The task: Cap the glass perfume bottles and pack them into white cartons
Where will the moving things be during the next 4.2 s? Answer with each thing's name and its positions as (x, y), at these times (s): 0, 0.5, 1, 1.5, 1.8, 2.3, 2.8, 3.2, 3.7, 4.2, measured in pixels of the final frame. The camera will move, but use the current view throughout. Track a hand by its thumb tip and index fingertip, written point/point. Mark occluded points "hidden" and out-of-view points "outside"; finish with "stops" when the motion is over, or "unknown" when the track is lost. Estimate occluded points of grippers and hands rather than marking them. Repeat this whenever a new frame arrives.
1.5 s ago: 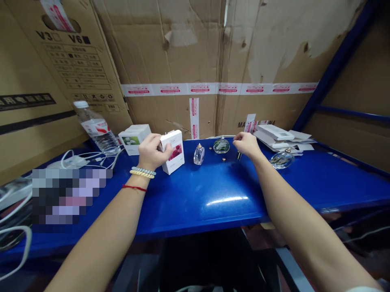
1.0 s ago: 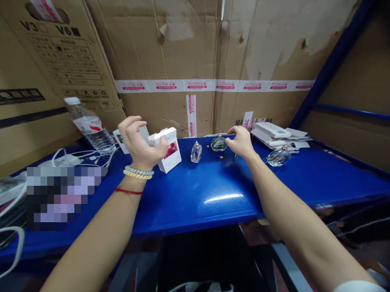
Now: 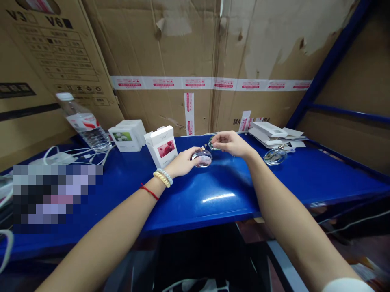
small gold spray nozzle: (210, 151) (206, 148) (206, 149) (205, 149) (206, 149) (207, 148) (206, 149) (208, 151) (207, 151) (206, 143)
left hand: (203, 158)/(202, 149) (205, 160)/(207, 151) (200, 159)/(200, 151) (201, 159)/(201, 153) (201, 159)/(201, 152) (201, 159)/(202, 152) (202, 164)/(202, 152) (201, 169)/(204, 154) (201, 168)/(203, 153) (200, 159)/(203, 147)
right hand: (211, 147)/(212, 146) (205, 150)/(204, 147) (207, 151)/(205, 147) (205, 150)/(204, 148) (206, 150)/(206, 148) (207, 149)/(205, 146) (206, 151)/(205, 148) (205, 148)/(210, 151) (205, 148)/(205, 149) (205, 139)/(189, 143)

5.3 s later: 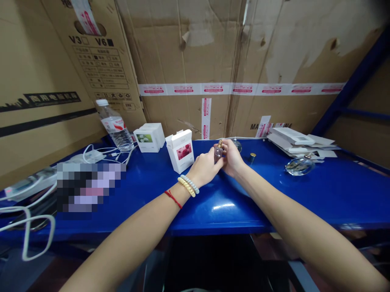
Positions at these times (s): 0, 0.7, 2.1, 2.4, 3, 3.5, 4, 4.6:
pink glass perfume bottle: (218, 154) (217, 154) (222, 151) (219, 151) (222, 160) (218, 158) (214, 162) (214, 165)
small gold spray nozzle: (220, 144) (221, 144) (224, 144) (222, 143) (231, 145) (220, 151) (215, 147) (215, 152)
left hand: (220, 159)/(218, 155) (219, 158)/(220, 152) (222, 158)/(224, 144) (220, 157)/(221, 143) (227, 170)/(220, 144) (221, 167)/(212, 155) (218, 166)/(209, 156) (219, 170)/(210, 158)
right hand: (221, 141)/(216, 146) (226, 141)/(222, 142) (228, 139)/(222, 144) (226, 139)/(222, 141) (232, 139)/(214, 147) (219, 137)/(214, 149) (218, 142)/(215, 146) (215, 148)/(213, 150)

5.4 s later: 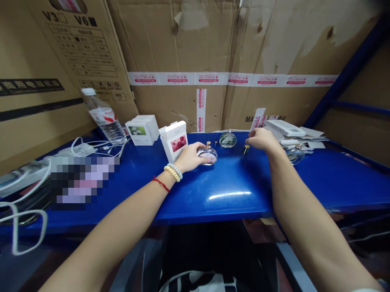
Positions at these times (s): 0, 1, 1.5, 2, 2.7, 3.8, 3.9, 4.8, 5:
white carton with red flower picture: (175, 141) (175, 141) (175, 141) (175, 141) (178, 141) (197, 143) (200, 141) (204, 142) (207, 142)
pink glass perfume bottle: (208, 156) (211, 159) (210, 159) (211, 160) (231, 156) (255, 146) stops
gold perfume cap: (246, 149) (212, 141) (210, 147) (211, 148) (235, 145) (260, 134) stops
left hand: (211, 162)/(206, 149) (215, 165)/(212, 153) (216, 166)/(212, 154) (214, 168)/(212, 154) (187, 132)/(178, 119) (203, 154)/(189, 127) (206, 156)/(189, 124) (209, 158)/(194, 138) (206, 157)/(197, 138)
right hand: (248, 142)/(247, 140) (213, 139)/(215, 136) (211, 147)/(210, 144) (212, 150)/(211, 144) (233, 159)/(229, 152) (198, 149)/(203, 132) (201, 147)/(202, 131) (209, 145)/(209, 139) (214, 146)/(210, 139)

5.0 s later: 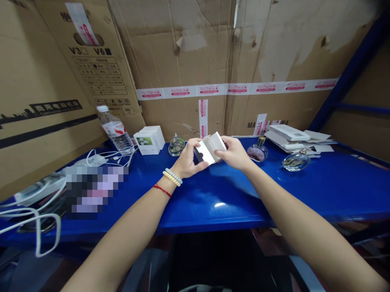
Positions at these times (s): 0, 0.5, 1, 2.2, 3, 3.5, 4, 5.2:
white carton with red flower picture: (210, 150) (209, 151) (204, 147) (200, 149) (210, 160) (213, 152) (213, 150) (217, 154)
pink glass perfume bottle: (257, 152) (257, 152) (257, 152) (257, 152) (257, 152) (257, 154) (253, 155) (222, 145)
gold perfume cap: (261, 141) (261, 141) (261, 141) (261, 141) (261, 141) (262, 141) (257, 142) (236, 137)
left hand: (209, 165)/(200, 147) (205, 156)/(202, 139) (205, 155)/(196, 145) (211, 154)/(197, 148) (209, 166)/(207, 148) (203, 157)/(206, 147) (204, 156)/(204, 146) (213, 159)/(211, 146)
right hand: (216, 153)/(213, 147) (213, 154)/(211, 146) (256, 132)/(263, 126) (199, 155)/(203, 147) (213, 162)/(213, 141) (253, 149)/(264, 148) (248, 150)/(252, 147) (228, 150)/(228, 138)

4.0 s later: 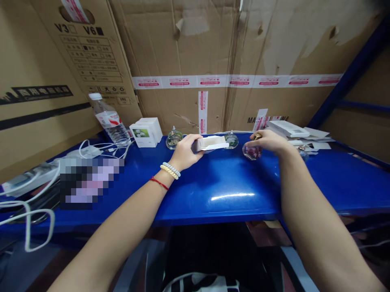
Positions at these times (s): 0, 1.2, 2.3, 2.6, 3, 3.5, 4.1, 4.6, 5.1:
white carton with red flower picture: (211, 144) (216, 148) (217, 156) (216, 157) (216, 156) (217, 151) stops
pink glass perfume bottle: (252, 150) (222, 138) hidden hidden hidden hidden hidden hidden hidden
gold perfume cap: (257, 137) (238, 130) (219, 141) (218, 144) hidden hidden hidden hidden hidden
left hand: (203, 150)/(203, 139) (212, 153)/(211, 139) (217, 160)/(211, 144) (217, 159)/(211, 144) (217, 157)/(211, 143) (216, 153)/(209, 136) (215, 154)/(212, 141) (209, 139)/(210, 139) (211, 140)/(211, 139)
right hand: (248, 145)/(251, 142) (228, 143)/(228, 132) (215, 147)/(216, 148) (218, 140)/(215, 147) (214, 144)/(213, 147) (224, 131)/(222, 129) (221, 137)/(218, 136) (232, 128)/(223, 128) (221, 136)/(222, 136)

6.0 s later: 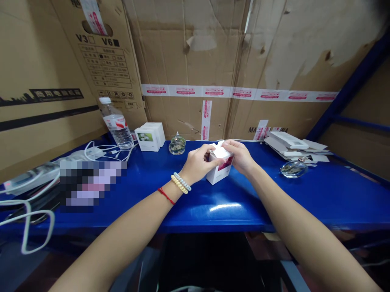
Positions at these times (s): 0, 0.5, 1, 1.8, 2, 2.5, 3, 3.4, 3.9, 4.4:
left hand: (225, 161)/(215, 151) (224, 161)/(214, 152) (220, 160)/(213, 146) (218, 163)/(208, 154) (218, 162)/(214, 145) (216, 161)/(219, 157) (219, 161)/(215, 159) (218, 161)/(213, 159) (220, 160)/(215, 152) (220, 161)/(209, 143)
right hand: (222, 144)/(224, 148) (222, 145)/(224, 148) (230, 144)/(236, 152) (234, 150)/(238, 144) (232, 149)/(233, 144) (229, 154)/(231, 149) (231, 148)/(234, 150) (227, 156)/(225, 152) (243, 147)/(226, 156) (230, 145)/(229, 155)

